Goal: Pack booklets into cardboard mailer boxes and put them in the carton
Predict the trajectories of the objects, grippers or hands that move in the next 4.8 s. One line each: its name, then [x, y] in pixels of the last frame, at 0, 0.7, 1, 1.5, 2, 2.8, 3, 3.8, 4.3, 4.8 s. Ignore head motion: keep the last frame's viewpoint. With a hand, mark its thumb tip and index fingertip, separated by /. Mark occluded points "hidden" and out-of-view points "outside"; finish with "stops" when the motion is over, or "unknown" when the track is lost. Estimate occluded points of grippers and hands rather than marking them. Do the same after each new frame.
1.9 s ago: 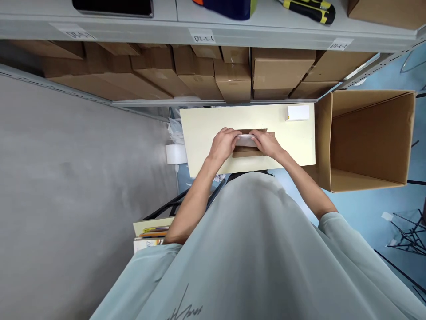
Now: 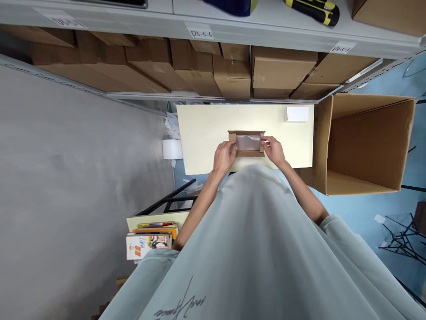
orange and blue tape dispenser: [231, 6] [231, 6] [231, 6] [231, 6] [231, 6] [231, 6] [231, 6] outside [248, 133] [253, 151]
right hand: [263, 142]/[259, 139] [262, 145]/[263, 130] [262, 146]/[260, 140] [262, 141]/[260, 138] [263, 142]/[261, 141] [257, 91]/[255, 86] [240, 26]/[240, 5] [222, 7]/outside [251, 143]/[255, 134] [254, 161]/[260, 156]

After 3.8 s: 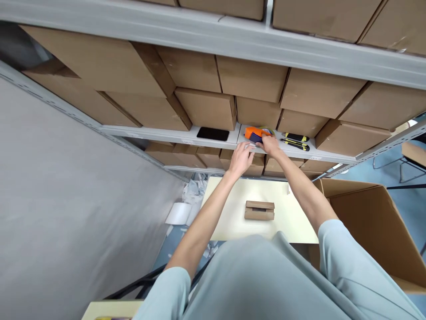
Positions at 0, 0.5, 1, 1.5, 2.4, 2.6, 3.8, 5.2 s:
orange and blue tape dispenser: [256, 135] [264, 200] [267, 215] [267, 217] [268, 213] [269, 210] [268, 210] [294, 210]
left hand: [252, 153]/[256, 150] [248, 201]/[248, 195] [252, 212]/[254, 208] [253, 213]/[254, 212] [239, 209]/[238, 211] [238, 210]/[239, 210] [246, 213]/[243, 206] [262, 221]/[253, 198]
right hand: [257, 144]/[262, 138] [265, 208]/[268, 202] [267, 225]/[271, 221] [268, 228]/[271, 224] [267, 218]/[280, 220] [267, 216]/[280, 217] [262, 216]/[274, 214] [287, 215]/[295, 216]

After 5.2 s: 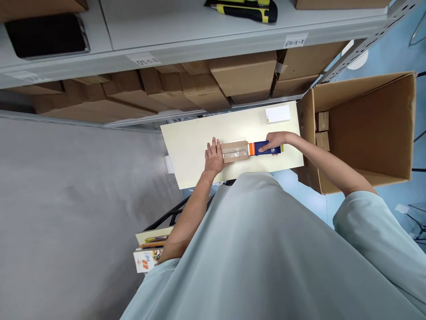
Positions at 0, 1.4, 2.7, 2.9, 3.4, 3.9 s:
small cardboard mailer box: [234, 152] [233, 154] [220, 157] [220, 157] [227, 153] [229, 153]
orange and blue tape dispenser: [265, 148] hidden outside [153, 5] stops
left hand: [236, 162]/[218, 139] [236, 163]/[221, 140] [169, 61]/[153, 23] [181, 107]/[170, 87] [223, 153]/[214, 146] [222, 150]/[220, 148]

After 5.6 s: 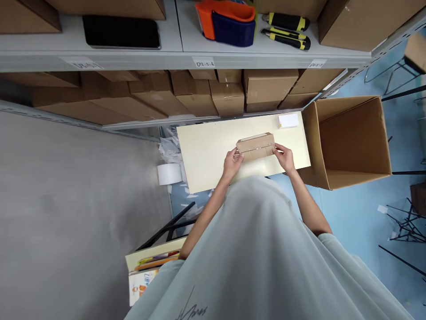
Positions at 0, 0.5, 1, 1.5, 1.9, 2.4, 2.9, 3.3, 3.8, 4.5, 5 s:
white shipping label: [289, 120] [289, 120] [289, 120] [289, 120] [289, 120] [288, 117] [301, 109] [304, 117] [314, 123] [277, 138] [240, 148]
right hand: [273, 147]/[271, 147] [271, 160]/[268, 161] [274, 156]/[268, 157] [291, 131]/[288, 129] [278, 127]/[273, 125] [280, 123]/[275, 125] [309, 108]/[305, 113] [310, 118]/[306, 124] [318, 124]/[315, 131] [276, 153]/[272, 156] [245, 167]/[243, 167]

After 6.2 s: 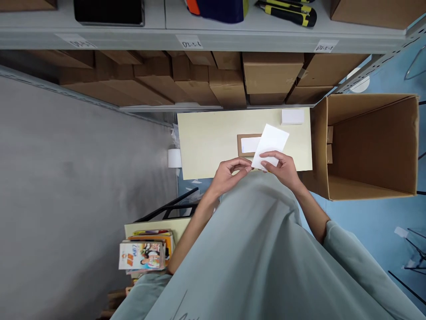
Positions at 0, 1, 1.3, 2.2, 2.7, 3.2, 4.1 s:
white shipping label: [270, 148] [268, 147] [262, 149] [255, 154] [248, 148] [247, 148] [256, 156]
white label backing paper: hidden hidden hidden [247, 160] [162, 132] [110, 118] hidden
left hand: [254, 167]/[251, 169] [253, 168]/[251, 171] [254, 169]/[251, 172] [235, 162]/[234, 163] [158, 140]/[160, 141] [178, 121]/[170, 111] [251, 158]/[248, 162]
right hand: [259, 161]/[258, 158] [258, 161]/[256, 158] [257, 162]/[257, 153] [270, 156]/[270, 161] [259, 152]/[260, 157] [254, 151]/[255, 156] [274, 145]/[271, 153]

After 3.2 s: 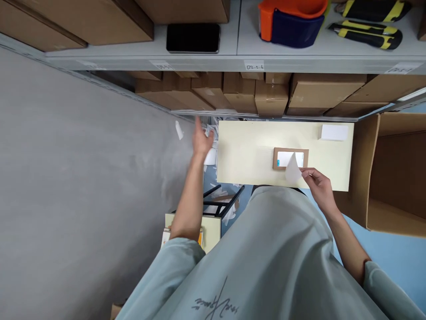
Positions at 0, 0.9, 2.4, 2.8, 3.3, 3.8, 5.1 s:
white shipping label: [294, 168] [302, 177] [305, 179] [305, 179] [302, 175] [285, 184] [288, 164]
left hand: [228, 133]/[222, 123] [298, 179]/[289, 180] [301, 183]/[293, 184] [302, 183]/[293, 184] [297, 177]/[291, 173] [294, 183]/[290, 181] [282, 158]/[281, 159]
right hand: [302, 173]/[300, 176] [327, 171]/[317, 176] [326, 175]/[323, 173] [315, 179]/[314, 179] [314, 179]/[315, 182] [292, 197]/[291, 203] [292, 170]/[289, 174]

